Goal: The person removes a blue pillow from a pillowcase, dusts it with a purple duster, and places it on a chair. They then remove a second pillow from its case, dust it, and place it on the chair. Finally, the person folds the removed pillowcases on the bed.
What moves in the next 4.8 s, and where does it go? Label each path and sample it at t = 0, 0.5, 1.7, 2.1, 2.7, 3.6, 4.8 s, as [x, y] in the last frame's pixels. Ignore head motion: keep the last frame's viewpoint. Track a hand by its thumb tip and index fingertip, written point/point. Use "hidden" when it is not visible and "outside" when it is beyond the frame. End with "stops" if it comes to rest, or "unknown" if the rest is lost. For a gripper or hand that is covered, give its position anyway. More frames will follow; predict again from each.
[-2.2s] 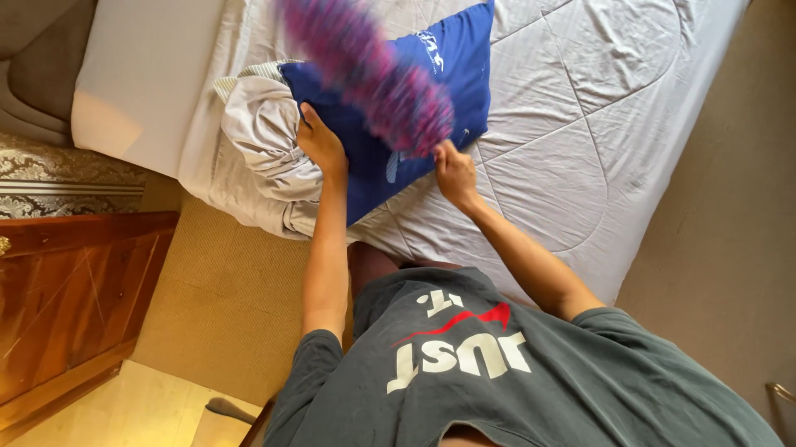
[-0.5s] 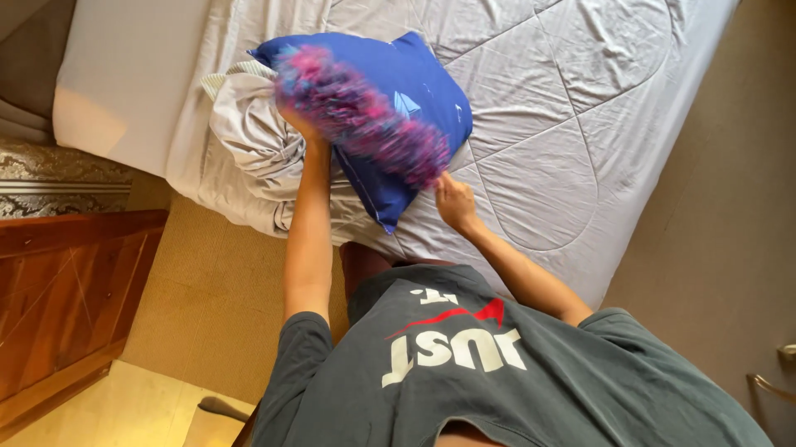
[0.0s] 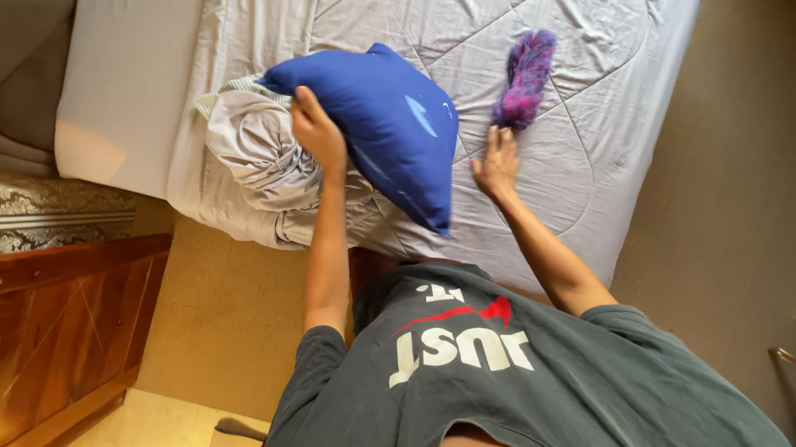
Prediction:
blue nautical pillow: [379, 124] [527, 158] [717, 388] [786, 362] outside outside outside
left hand: [299, 93]/[311, 94] [459, 188]/[460, 174] [684, 285]/[658, 292] [780, 286]/[752, 297] outside outside outside
right hand: [476, 158]/[491, 134] [536, 171]/[545, 153] [612, 428]/outside [634, 387]/[598, 361] outside outside outside

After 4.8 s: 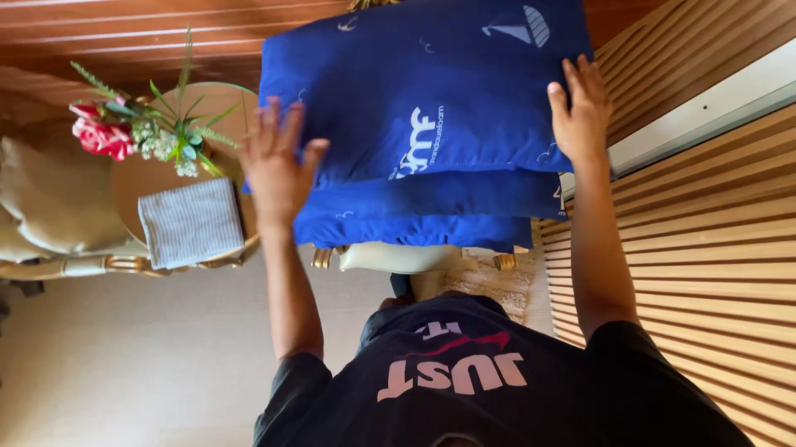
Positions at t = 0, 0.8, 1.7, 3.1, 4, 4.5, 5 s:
blue nautical pillow: [423, 93] [584, 122] hidden hidden hidden hidden hidden
left hand: [317, 141]/[292, 105] [314, 434]/outside outside outside outside outside outside
right hand: [559, 85]/[576, 57] [366, 356]/[350, 321] outside outside outside outside outside

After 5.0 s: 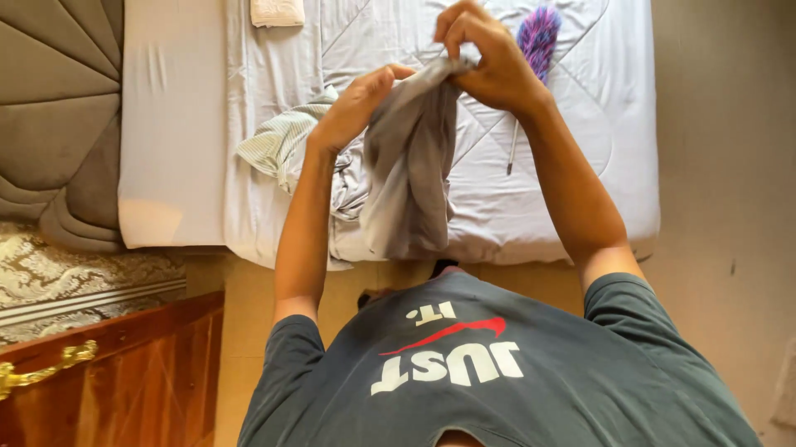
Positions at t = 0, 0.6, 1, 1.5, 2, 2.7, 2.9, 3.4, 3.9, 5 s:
purple fluffy duster: [537, 47] [537, 47] [537, 47] [537, 47] [537, 47] [537, 47] [537, 47] [537, 59] [305, 40] [163, 107]
plain grey pillowcase: [410, 155] [430, 113] [423, 131] [411, 150] [413, 148] [430, 61] [418, 97] [406, 124] [428, 127] [426, 48]
left hand: [398, 84]/[399, 103] [390, 102]/[408, 113] [401, 118]/[388, 96] [396, 159]/[396, 160] [388, 140]/[387, 135] [380, 53]/[389, 47] [383, 89]/[380, 70] [371, 138]/[362, 133] [365, 177]/[357, 168] [350, 67]/[333, 64]
right hand: [448, 66]/[458, 58] [433, 56]/[426, 63] [487, 23]/[485, 39] [440, 187]/[444, 178] [436, 164]/[437, 158] [481, 22]/[486, 12] [489, 115]/[501, 115] [510, 155]/[508, 160] [366, 107]/[366, 115] outside

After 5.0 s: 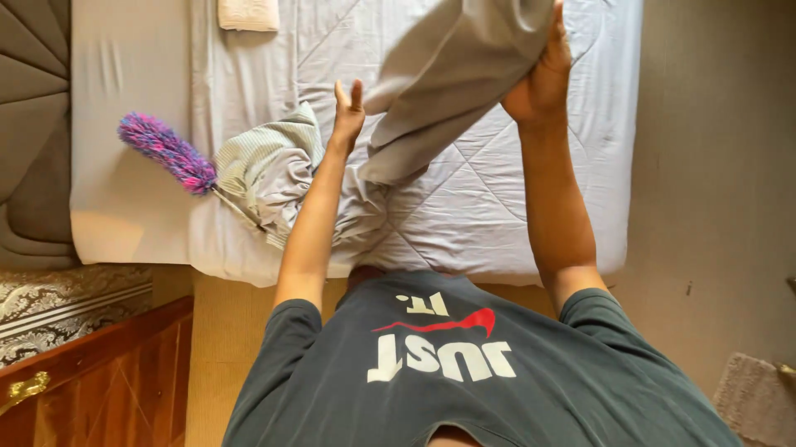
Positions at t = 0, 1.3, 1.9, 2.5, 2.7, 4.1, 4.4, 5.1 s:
plain grey pillowcase: [454, 81] [415, 83] [432, 97] [449, 104] [441, 91] [458, 106] [461, 104] [442, 117]
left hand: [362, 85]/[342, 78] [269, 55]/[270, 41] [338, 93]/[328, 93] [361, 106]/[357, 119] [334, 74]/[342, 83] [361, 110]/[356, 104] [370, 113]/[364, 92] [390, 85]/[372, 94]
right hand: [558, 7]/outside outside [595, 10]/[603, 2] [621, 9]/[623, 5] [579, 27]/[598, 15] [604, 25]/[618, 14] [616, 15]/outside [501, 67]/[489, 69]

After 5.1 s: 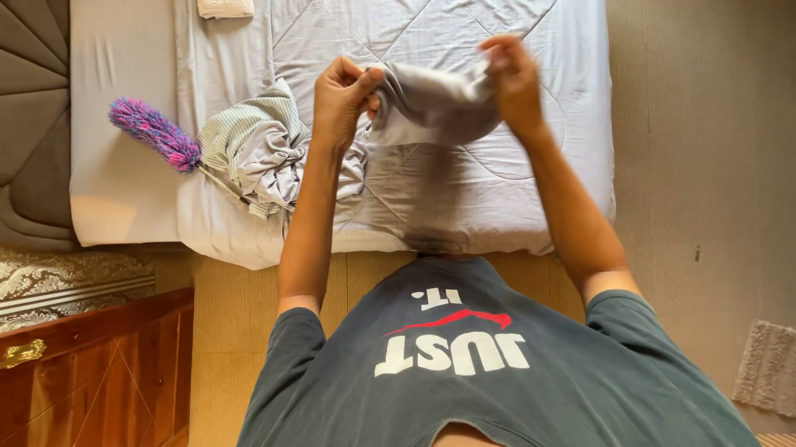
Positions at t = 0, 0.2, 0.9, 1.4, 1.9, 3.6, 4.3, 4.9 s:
plain grey pillowcase: [435, 106] [414, 130] [416, 128] [422, 129] [427, 131] [405, 86] [434, 106] [456, 81]
left hand: [381, 72]/[362, 82] [405, 77]/[397, 79] [399, 73]/[394, 74] [395, 86]/[400, 84] [411, 92]/[412, 99] [337, 44]/[321, 12] [351, 147]/[348, 134] [372, 118]/[382, 124]
right hand: [495, 52]/[484, 55] [402, 99]/[411, 101] [417, 82]/[416, 80] [421, 71]/[423, 79] [423, 76]/[420, 83] [485, 27]/[497, 4] [462, 141]/[459, 148] [562, 23]/[548, 15]

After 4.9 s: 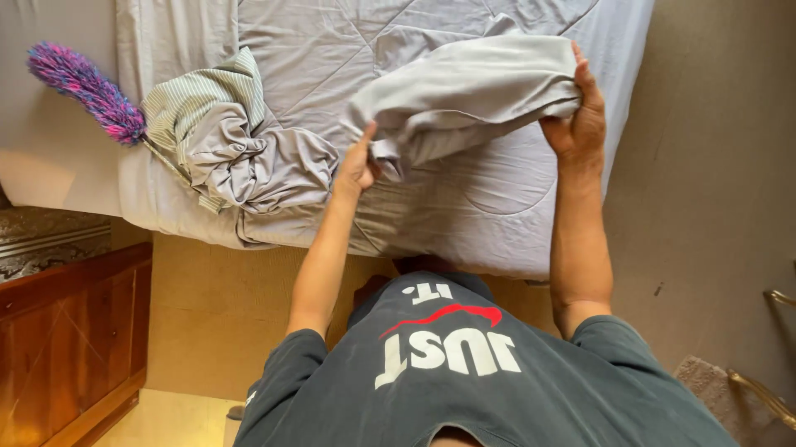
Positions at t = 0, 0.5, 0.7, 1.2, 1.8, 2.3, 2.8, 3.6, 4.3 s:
plain grey pillowcase: [463, 97] [445, 97] [446, 84] [439, 70] [412, 76] [364, 108] [311, 132] [365, 169] [385, 131]
left hand: [369, 121]/[379, 126] [344, 140]/[337, 128] [333, 112]/[329, 111] [307, 64]/[294, 67] [286, 80]/[278, 83] [276, 105]/[265, 87] [159, 155]/[149, 139] [201, 158]/[203, 151] [188, 115]/[189, 97]
right hand: [585, 60]/[572, 42] [582, 50]/[577, 46] [580, 36]/[572, 46] [565, 29]/[577, 23] [565, 11]/[563, 25] [465, 94]/[463, 93] [399, 151]/[396, 126] [494, 126]/[514, 136] [559, 76]/[570, 71]

